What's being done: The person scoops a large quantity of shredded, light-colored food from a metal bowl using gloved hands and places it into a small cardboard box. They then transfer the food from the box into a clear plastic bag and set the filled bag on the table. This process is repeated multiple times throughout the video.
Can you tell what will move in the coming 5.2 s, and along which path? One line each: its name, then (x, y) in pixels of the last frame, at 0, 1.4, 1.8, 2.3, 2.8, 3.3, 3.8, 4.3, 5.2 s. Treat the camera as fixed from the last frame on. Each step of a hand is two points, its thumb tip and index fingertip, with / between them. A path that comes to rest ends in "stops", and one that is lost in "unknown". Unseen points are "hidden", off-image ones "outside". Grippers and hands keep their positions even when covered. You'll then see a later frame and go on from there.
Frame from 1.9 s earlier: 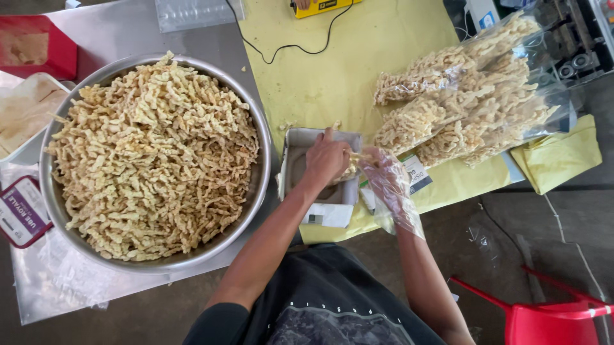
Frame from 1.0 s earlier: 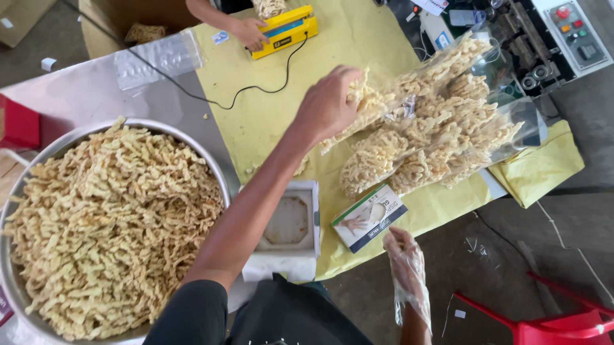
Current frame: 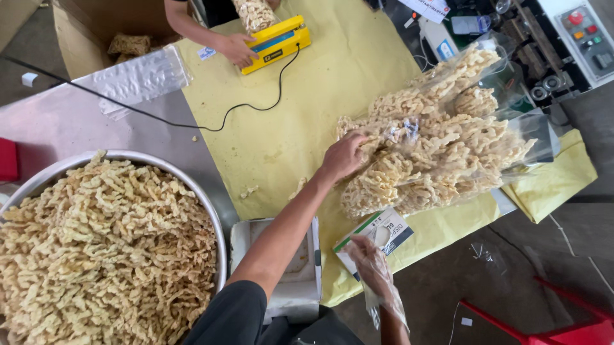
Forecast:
clear plastic snack bag: (372, 136) (340, 159) stops
left hand: (359, 153)/(367, 140) (215, 245)/(215, 231) (177, 338)/(170, 326) outside outside outside outside outside outside
right hand: (352, 247)/(354, 239) (307, 196)/(302, 189) (301, 190)/(290, 179) (208, 212)/(218, 205) (171, 302)/(185, 268) (174, 317)/(196, 293) (187, 309)/(202, 306) (191, 294)/(200, 293) (200, 298)/(203, 303)

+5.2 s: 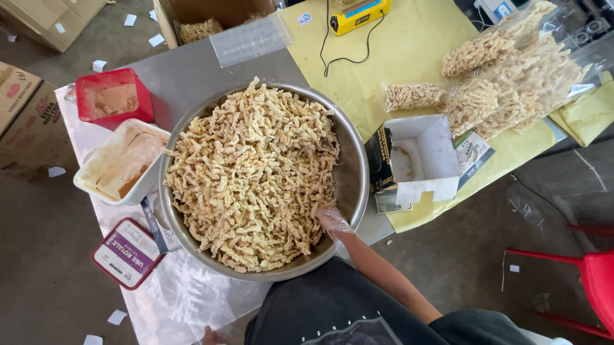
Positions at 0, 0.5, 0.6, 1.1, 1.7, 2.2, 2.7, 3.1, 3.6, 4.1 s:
clear plastic snack bag: (201, 302) (184, 281) (176, 276) (207, 196) (234, 190) (232, 208) (253, 188) (248, 196) (274, 190) (263, 192)
left hand: (214, 297)/(219, 297) (154, 289)/(168, 297) (143, 277)/(160, 291) (186, 204)/(198, 216) (221, 207)/(217, 201) (218, 224)/(218, 199) (253, 199)/(262, 180) (281, 205)/(266, 172) (278, 207)/(252, 174) (260, 211)/(245, 180)
right hand: (314, 210)/(315, 216) (316, 200)/(317, 198) (322, 183)/(321, 188) (326, 166)/(318, 175) (323, 178)/(325, 184) (303, 166)/(295, 172) (317, 158)/(306, 149) (328, 153)/(309, 142) (277, 184)/(268, 156) (321, 160)/(321, 164)

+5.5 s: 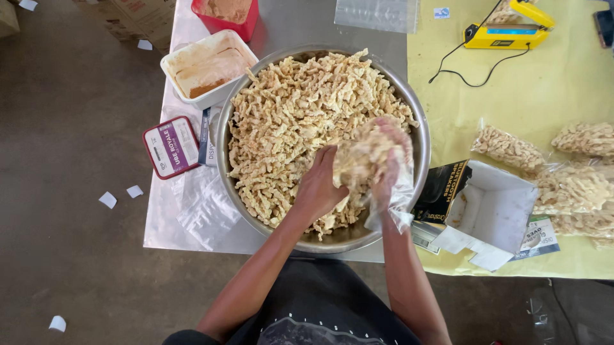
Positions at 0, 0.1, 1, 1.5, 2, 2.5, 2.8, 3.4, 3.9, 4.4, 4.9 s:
clear plastic snack bag: (352, 172) (349, 168) (327, 177) (331, 179) (340, 176) (331, 179) (336, 178) (327, 171) (326, 176) (327, 176) (389, 170)
left hand: (341, 194)/(331, 149) (339, 191)/(328, 148) (321, 197)/(307, 152) (324, 201)/(308, 149) (337, 203)/(318, 153) (317, 197)/(309, 156) (319, 197)/(311, 158) (318, 193)/(307, 149) (322, 199)/(311, 149) (316, 186)/(316, 148) (377, 181)/(388, 135)
right hand: (390, 146)/(383, 129) (370, 152)/(366, 138) (368, 158)/(354, 162) (399, 137)/(378, 128) (372, 144)/(363, 126) (393, 147)/(396, 151) (379, 154)/(374, 164) (390, 135)/(380, 134) (338, 151)/(339, 141) (354, 174)/(350, 166) (402, 221)/(398, 213)

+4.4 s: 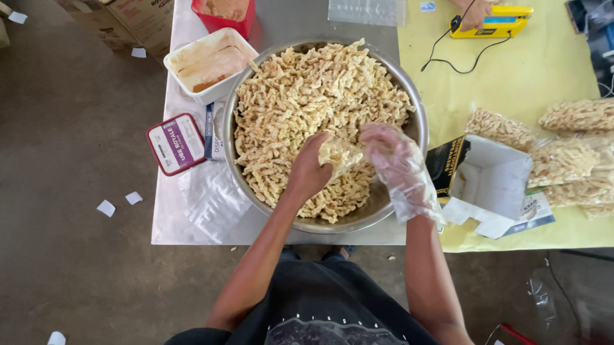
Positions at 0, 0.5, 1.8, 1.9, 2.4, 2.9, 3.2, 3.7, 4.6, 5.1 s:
clear plastic snack bag: (340, 155) (401, 141) (346, 165) (354, 160) (363, 160) (400, 123) (423, 118) (572, 140) (494, 195) (494, 195)
left hand: (330, 166)/(327, 130) (390, 151)/(397, 109) (340, 187)/(325, 137) (347, 185)/(331, 137) (352, 171)/(345, 135) (380, 116)/(380, 78) (418, 122)/(424, 80) (565, 113)/(589, 63) (432, 166)/(428, 155) (205, 231)/(205, 238)
right hand: (366, 149)/(362, 142) (410, 197)/(405, 191) (373, 142)/(372, 129) (370, 147)/(373, 127) (391, 167)/(387, 150) (421, 188)/(415, 183) (422, 208)/(416, 204) (425, 247)/(419, 244) (420, 231)/(414, 229) (342, 219)/(340, 219)

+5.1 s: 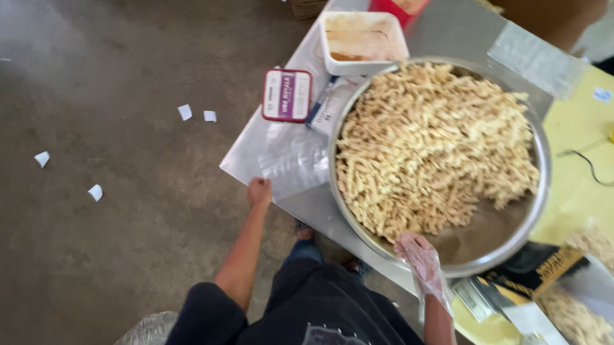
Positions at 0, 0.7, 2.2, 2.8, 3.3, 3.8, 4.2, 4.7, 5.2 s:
clear plastic snack bag: (293, 171) (289, 175) (345, 117) (424, 168) (442, 182) (447, 199) (468, 196) (447, 183) (472, 183)
left hand: (271, 175)/(266, 180) (275, 183)/(269, 186) (340, 123)/(338, 121) (410, 142)/(413, 147) (443, 168)/(449, 162) (452, 195)/(467, 180) (453, 203)/(467, 168) (435, 196)/(436, 158) (456, 198)/(465, 153)
right hand: (407, 240)/(402, 237) (394, 242)/(390, 245) (447, 209)/(441, 207) (449, 188)/(429, 176) (537, 212)/(514, 181) (581, 224)/(557, 187) (520, 188)/(516, 169) (529, 155)/(524, 161) (477, 194)/(460, 190)

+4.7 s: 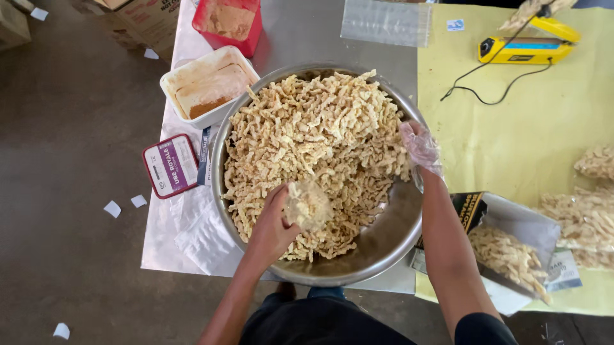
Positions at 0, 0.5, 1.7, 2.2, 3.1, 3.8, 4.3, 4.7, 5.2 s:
clear plastic snack bag: (307, 206) (311, 207) (322, 215) (318, 218) (329, 222) (324, 216) (304, 233) (313, 223) (323, 223)
left hand: (298, 228)/(287, 185) (297, 234)/(294, 178) (311, 246)/(303, 195) (298, 240)/(297, 182) (312, 245)/(305, 188) (315, 244)/(304, 189) (287, 251)/(285, 196) (298, 249)/(293, 195) (309, 244)/(302, 191)
right hand: (398, 123)/(403, 126) (391, 169)/(378, 170) (318, 244)/(317, 208) (382, 177)/(381, 182) (408, 170)/(378, 149) (373, 249)/(344, 202) (358, 184)/(369, 189) (371, 185)/(377, 179) (343, 224)/(346, 210)

